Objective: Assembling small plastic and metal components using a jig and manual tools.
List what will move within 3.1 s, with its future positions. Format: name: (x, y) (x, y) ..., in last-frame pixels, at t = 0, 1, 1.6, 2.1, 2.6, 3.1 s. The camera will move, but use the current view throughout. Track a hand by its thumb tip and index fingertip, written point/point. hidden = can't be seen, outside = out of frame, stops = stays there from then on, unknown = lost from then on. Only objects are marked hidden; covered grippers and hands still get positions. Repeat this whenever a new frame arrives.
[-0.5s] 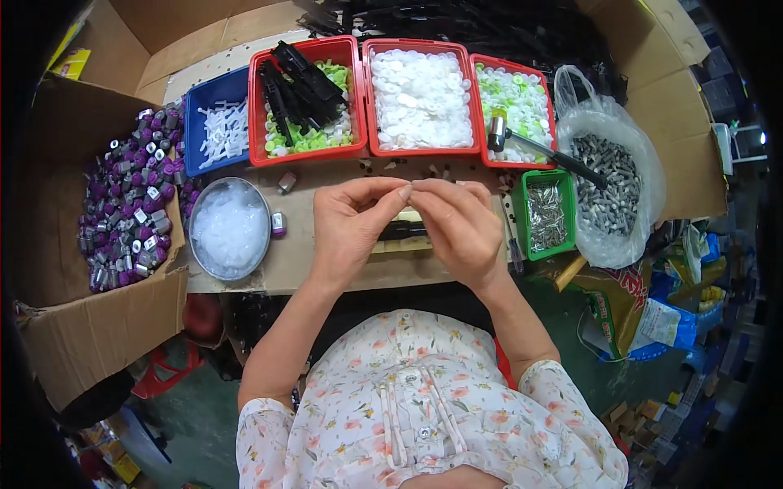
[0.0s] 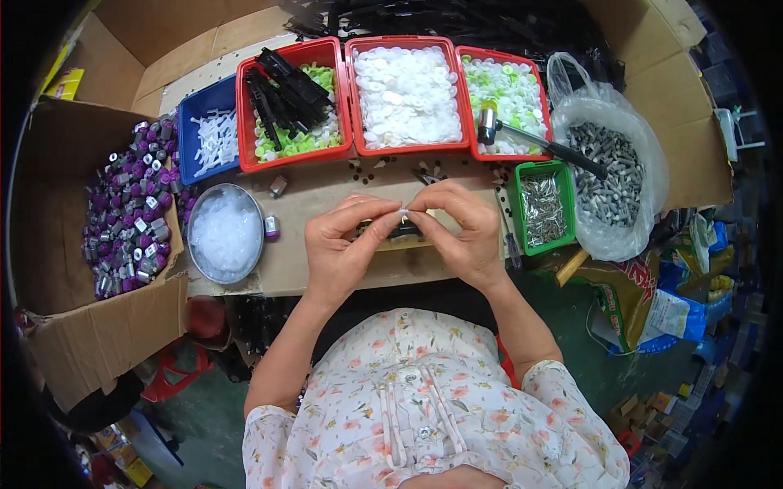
small metal pin with white plastic gear: (404, 213) (380, 230) (377, 228) hidden hidden hidden
left hand: (395, 222)/(394, 201) (376, 258)/(379, 241) (376, 256)/(379, 239) (374, 255)/(374, 239) (371, 255)/(370, 240) (371, 252)/(366, 241)
right hand: (413, 218)/(416, 208) (394, 236)/(388, 226) (397, 241)/(384, 226) (399, 242)/(384, 231) (392, 237)/(383, 226) (394, 244)/(384, 229)

